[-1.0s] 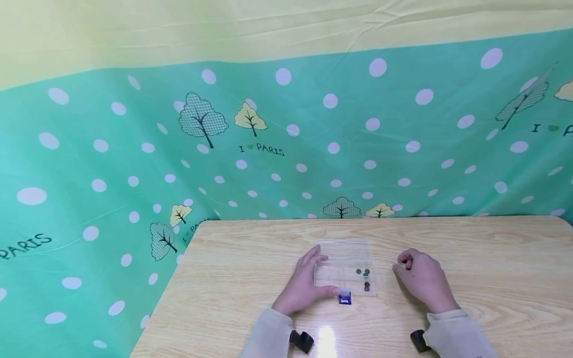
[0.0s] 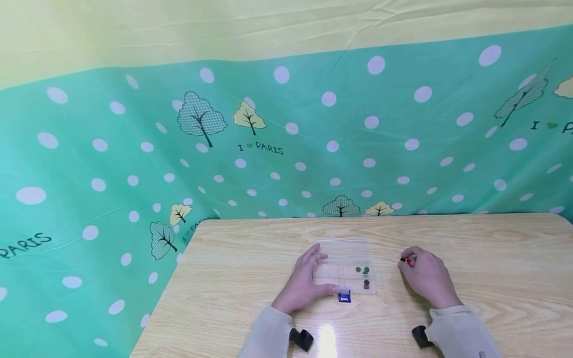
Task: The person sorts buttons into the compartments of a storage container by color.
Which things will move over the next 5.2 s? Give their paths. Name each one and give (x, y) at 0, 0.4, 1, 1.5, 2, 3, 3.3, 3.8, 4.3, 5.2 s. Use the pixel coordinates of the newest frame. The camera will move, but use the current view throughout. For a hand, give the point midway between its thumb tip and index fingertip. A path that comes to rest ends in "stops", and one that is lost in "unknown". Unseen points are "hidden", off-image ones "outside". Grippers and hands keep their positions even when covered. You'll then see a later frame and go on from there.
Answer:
right hand: (402, 262) (402, 264) (403, 268) (401, 270) (401, 268) (394, 264) (390, 264) (382, 265) (373, 269) (362, 278)

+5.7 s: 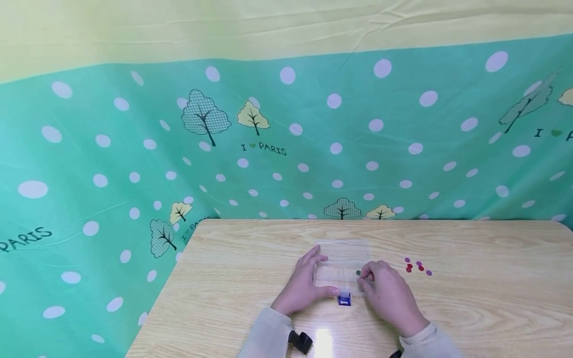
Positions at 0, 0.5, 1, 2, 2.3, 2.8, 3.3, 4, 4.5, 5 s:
right hand: (358, 284) (357, 285) (356, 287) (355, 285) (358, 283) (365, 278) (375, 272) (390, 268) (400, 266) (405, 269)

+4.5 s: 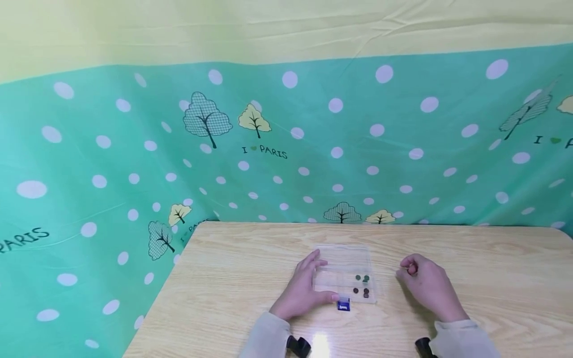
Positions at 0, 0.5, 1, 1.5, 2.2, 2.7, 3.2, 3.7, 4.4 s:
right hand: (400, 271) (405, 274) (407, 276) (409, 279) (407, 275) (409, 277) (409, 280) stops

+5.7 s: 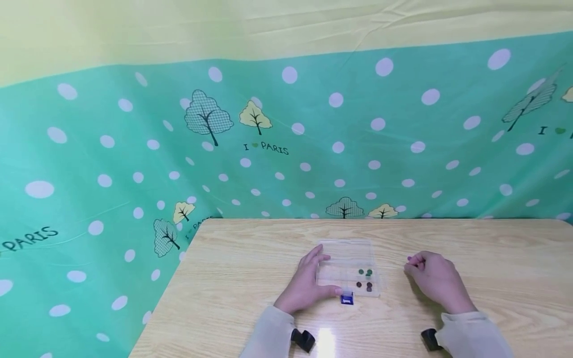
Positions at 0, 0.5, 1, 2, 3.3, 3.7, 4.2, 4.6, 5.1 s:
right hand: (408, 268) (401, 267) (391, 268) (367, 267) (341, 270) stops

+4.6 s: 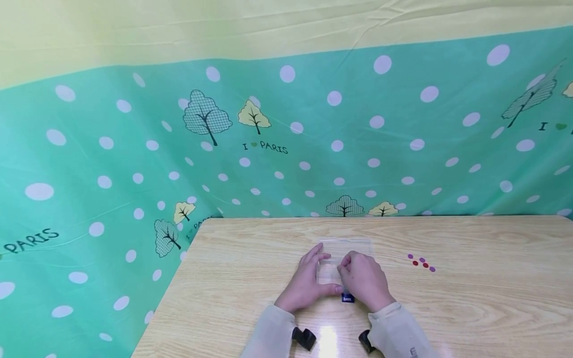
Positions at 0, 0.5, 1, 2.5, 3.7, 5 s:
right hand: (340, 271) (340, 270) (346, 269) (382, 263) (411, 266) (416, 263)

